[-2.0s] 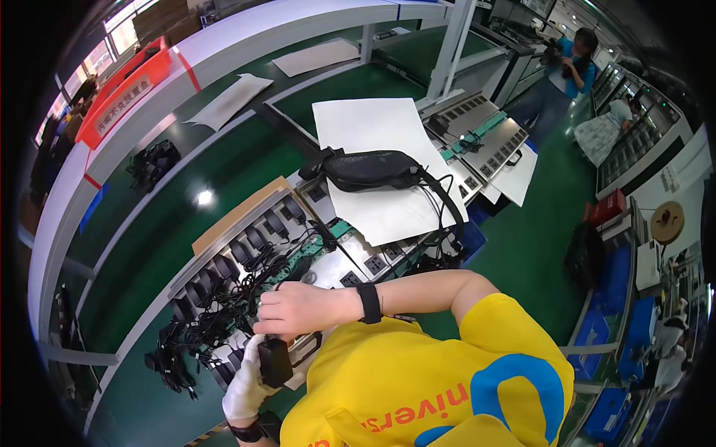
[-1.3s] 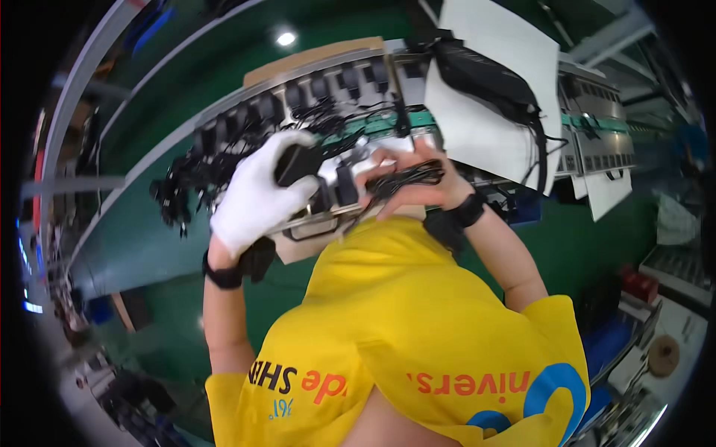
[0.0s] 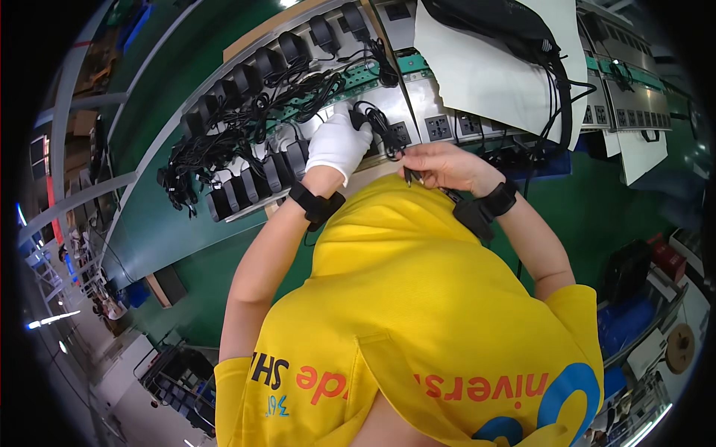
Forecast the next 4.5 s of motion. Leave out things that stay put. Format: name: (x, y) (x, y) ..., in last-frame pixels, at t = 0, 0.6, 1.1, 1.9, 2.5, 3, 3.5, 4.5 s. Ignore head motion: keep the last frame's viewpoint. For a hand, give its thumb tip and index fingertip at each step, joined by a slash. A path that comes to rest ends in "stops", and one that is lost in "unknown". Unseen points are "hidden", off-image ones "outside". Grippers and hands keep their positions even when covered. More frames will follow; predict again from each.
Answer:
black power adapter with cable: (359, 118) (364, 119) (369, 132) (357, 125) (361, 136) stops
left hand: (368, 125)/(347, 110) (368, 135)/(351, 106) (359, 157)/(345, 118) (377, 142)/(364, 111) (299, 92)/(288, 58) (307, 96)/(297, 64) (199, 153)/(192, 141) (212, 157)/(221, 161)
right hand: (406, 159)/(398, 166) (396, 125)/(391, 124) (402, 135)/(400, 129) (413, 74)/(411, 71) (373, 90)/(369, 88) (365, 78)/(360, 78) (357, 74)/(355, 76) (389, 95)/(381, 79)

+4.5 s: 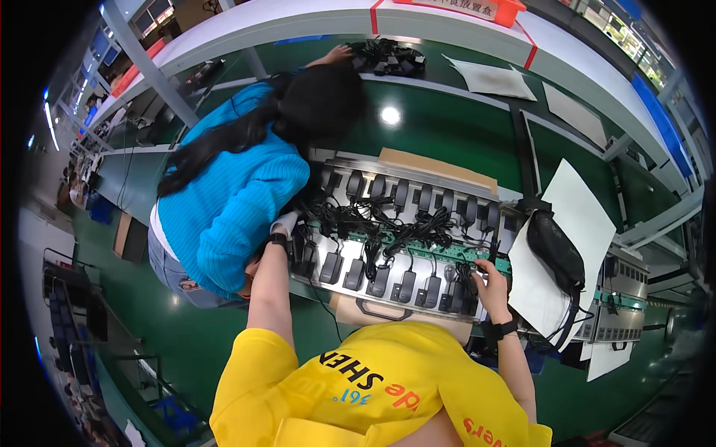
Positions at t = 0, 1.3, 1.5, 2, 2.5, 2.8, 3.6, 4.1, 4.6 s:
black power adapter with cable: hidden (264, 195) (248, 183) (319, 176) (509, 226) (542, 272) (497, 280) (511, 282) (509, 299)
left hand: (299, 209)/(297, 217) (267, 203)/(274, 206) (226, 166)/(239, 167) (236, 115)/(262, 110) (434, 273)/(435, 261) (477, 287)/(471, 282) (459, 231)/(459, 228) (467, 248)/(465, 238) (467, 248)/(468, 241)
right hand: (475, 274)/(478, 261) (478, 266)/(480, 252) (490, 247)/(493, 230) (392, 250)/(433, 179) (509, 208)/(506, 201) (517, 274)/(538, 256) (487, 287)/(503, 276) (516, 277)/(513, 276) (513, 293)/(515, 283)

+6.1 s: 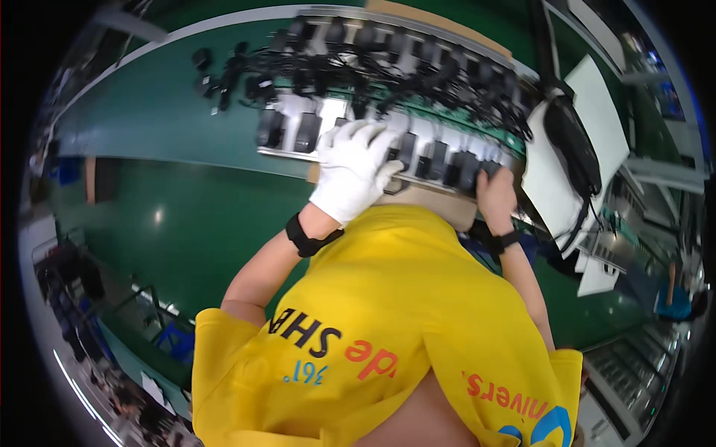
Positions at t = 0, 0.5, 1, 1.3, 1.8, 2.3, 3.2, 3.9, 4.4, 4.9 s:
bunch of black power adapters: (222, 76) (227, 73) (236, 67) (232, 65) (218, 66) (234, 74) (178, 72) (530, 242) (569, 273) (531, 350)
left hand: (394, 165)/(394, 136) (229, 69)/(221, 65) (260, 66)/(235, 61) (247, 55)/(243, 56) (236, 56)/(220, 45) (276, 74)/(261, 58) (163, 67)/(154, 61) (497, 249)/(550, 189) (567, 259)/(585, 242) (532, 356)/(537, 344)
right hand: (481, 173)/(497, 176) (491, 175)/(509, 170) (493, 180)/(507, 180) (494, 179)/(510, 178) (494, 177)/(508, 177) (492, 178)/(505, 181) (487, 186)/(508, 173) (566, 154)/(571, 152) (580, 172)/(588, 161) (589, 260)/(608, 246)

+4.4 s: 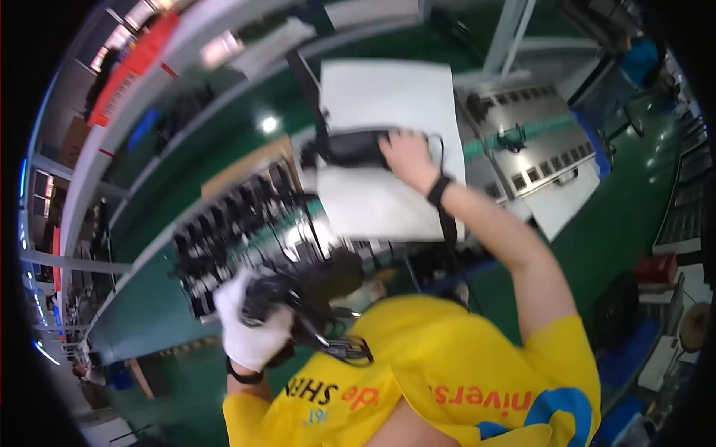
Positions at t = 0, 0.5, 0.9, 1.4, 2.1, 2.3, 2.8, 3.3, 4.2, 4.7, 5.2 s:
bunch of black power adapters: (300, 304) (409, 384) (414, 360) (417, 331) (392, 281) (410, 146) (426, 91) (401, 117) (392, 116) (403, 118) (416, 100)
left hand: (275, 299)/(264, 277) (413, 384)/(404, 370) (414, 374)/(405, 362) (412, 343)/(407, 325) (391, 295)/(375, 268) (407, 160)/(388, 120) (414, 90)/(410, 82) (392, 120)/(387, 107) (382, 116)/(374, 103) (394, 126)/(383, 113) (394, 66)/(394, 50)
right hand: (391, 156)/(386, 139) (485, 211)/(485, 177) (481, 219)/(483, 188) (480, 218)/(475, 195) (483, 236)/(460, 203) (496, 234)/(473, 213) (506, 225)/(497, 222) (501, 253)/(503, 247) (545, 226)/(545, 239) (525, 225)/(530, 231) (536, 201)/(534, 195)

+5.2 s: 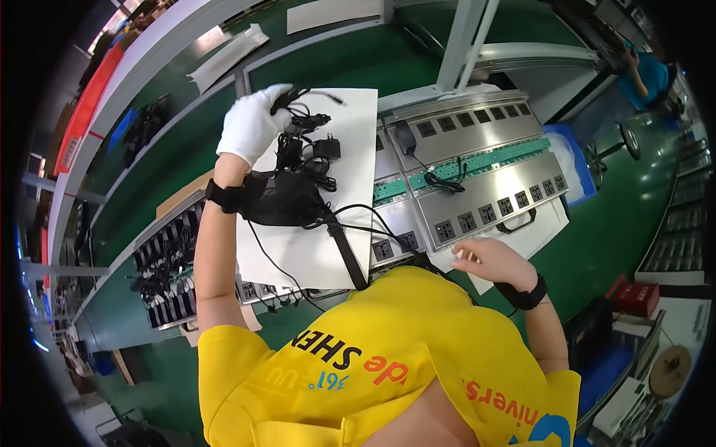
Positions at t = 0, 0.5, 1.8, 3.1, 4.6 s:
bunch of black power adapters: (305, 151) (321, 167) stops
black power adapter with cable: (293, 114) (311, 132) (464, 121) (435, 125) (434, 127)
left hand: (283, 111)/(289, 89) (303, 121)/(292, 90) (447, 250)/(454, 243) (457, 222)/(459, 220) (414, 170)/(410, 166)
right hand: (454, 265)/(459, 253) (403, 199)/(392, 189) (476, 113)/(460, 115) (430, 130)/(443, 113) (486, 161)/(474, 159)

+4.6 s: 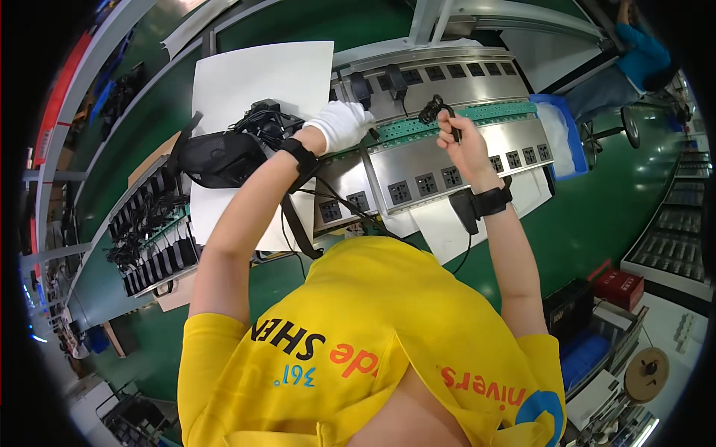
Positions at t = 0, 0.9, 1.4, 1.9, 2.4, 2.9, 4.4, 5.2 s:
black power adapter with cable: hidden hidden hidden hidden hidden hidden (344, 82) (426, 69)
left hand: (368, 127)/(365, 123) (379, 124)/(376, 120) (378, 124)/(373, 120) (379, 129)/(376, 127) (381, 128)/(378, 126) (385, 127)/(382, 128) (362, 231)/(365, 218) (467, 167)/(460, 161)
right hand: (448, 118)/(434, 115) (419, 122)/(424, 122) (409, 119)/(418, 120) (407, 120)/(416, 121) (405, 126)/(413, 124) (406, 126)/(412, 123) (348, 61)/(340, 73) (424, 66)/(433, 63)

